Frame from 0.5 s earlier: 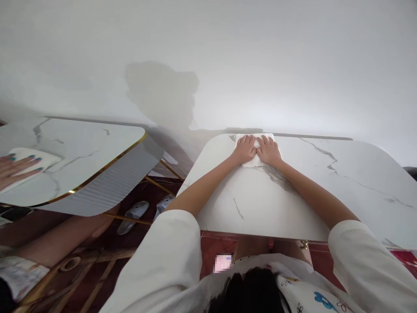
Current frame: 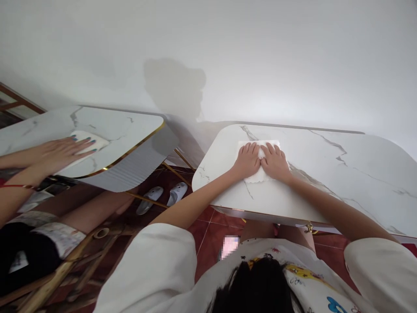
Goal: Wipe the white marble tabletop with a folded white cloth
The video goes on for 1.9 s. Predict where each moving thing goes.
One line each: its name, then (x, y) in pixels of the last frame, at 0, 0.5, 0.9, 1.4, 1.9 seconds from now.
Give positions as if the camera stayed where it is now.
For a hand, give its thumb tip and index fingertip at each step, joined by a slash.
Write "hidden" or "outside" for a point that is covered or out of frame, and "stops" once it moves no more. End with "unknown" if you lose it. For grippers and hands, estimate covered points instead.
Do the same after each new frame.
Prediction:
folded white cloth: (259, 161) (253, 189) (248, 179) (241, 147) (232, 133)
left hand: (258, 158)/(259, 148) (251, 185)/(252, 170) (247, 174)/(248, 161) (238, 144)/(241, 136) (232, 130)/(233, 124)
right hand: (263, 158)/(261, 147) (256, 185)/(252, 169) (252, 174)/(248, 160) (242, 144)/(241, 135) (234, 130)/(233, 123)

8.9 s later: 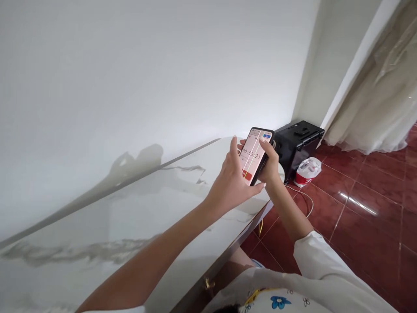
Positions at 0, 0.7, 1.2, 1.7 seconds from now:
stack of smartphones: (255, 156) (303, 133) (282, 137) (282, 135)
left hand: (262, 185)/(238, 137) (301, 152)/(294, 142) (289, 141)/(284, 144) (289, 141)/(284, 144)
right hand: (260, 136)/(246, 142) (299, 126)/(298, 128) (294, 142)/(300, 137) (283, 147)/(291, 137)

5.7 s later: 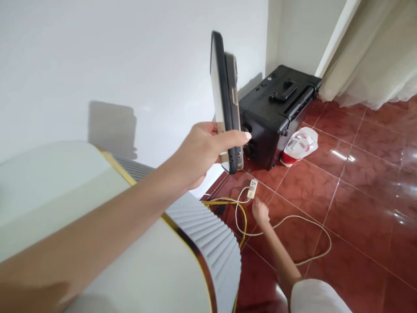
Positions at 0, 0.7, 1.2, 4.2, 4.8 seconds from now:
stack of smartphones: (227, 103) (211, 105) (211, 104) hidden hidden
left hand: (251, 134)/(241, 141) (244, 126)/(232, 128) (245, 126)/(234, 130) unknown
right hand: (261, 190)/(259, 187) (271, 104)/(275, 98) (259, 118)/(263, 112) unknown

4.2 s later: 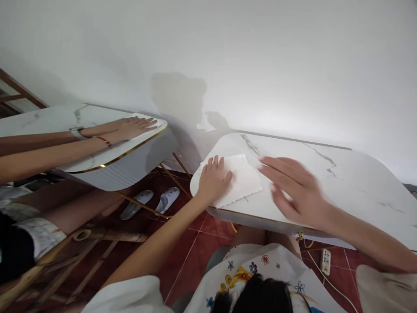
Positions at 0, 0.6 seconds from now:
folded white cloth: (233, 180) (235, 155)
left hand: (227, 172)/(222, 159) (234, 145)/(236, 140)
right hand: (261, 178)/(245, 170) (238, 147)/(239, 140)

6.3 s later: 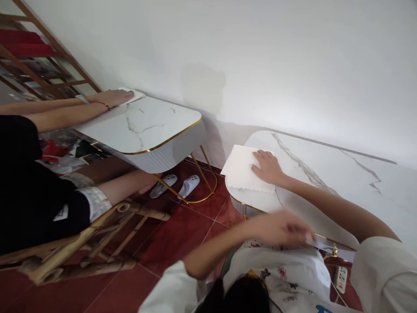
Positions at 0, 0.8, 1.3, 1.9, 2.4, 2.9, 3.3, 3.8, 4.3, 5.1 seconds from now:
folded white cloth: (249, 169) (265, 141) (266, 136) (249, 158) (250, 186) (269, 172) (276, 150) (278, 137) (279, 144) (282, 182)
left hand: (314, 239)/(317, 244) (264, 134)/(266, 130) (266, 131)/(268, 127) (250, 151)/(253, 142) (251, 180)/(252, 165) (265, 166)/(266, 156) (272, 144)/(273, 138) (276, 133)/(277, 130) (277, 139)/(277, 133) (278, 178)/(277, 164)
right hand: (252, 164)/(252, 154) (267, 137)/(266, 131) (269, 133)/(269, 127) (252, 153)/(254, 143) (255, 182)/(254, 167) (269, 169)/(268, 157) (276, 146)/(273, 138) (279, 135)/(277, 129) (280, 140)/(282, 134) (283, 179)/(283, 165)

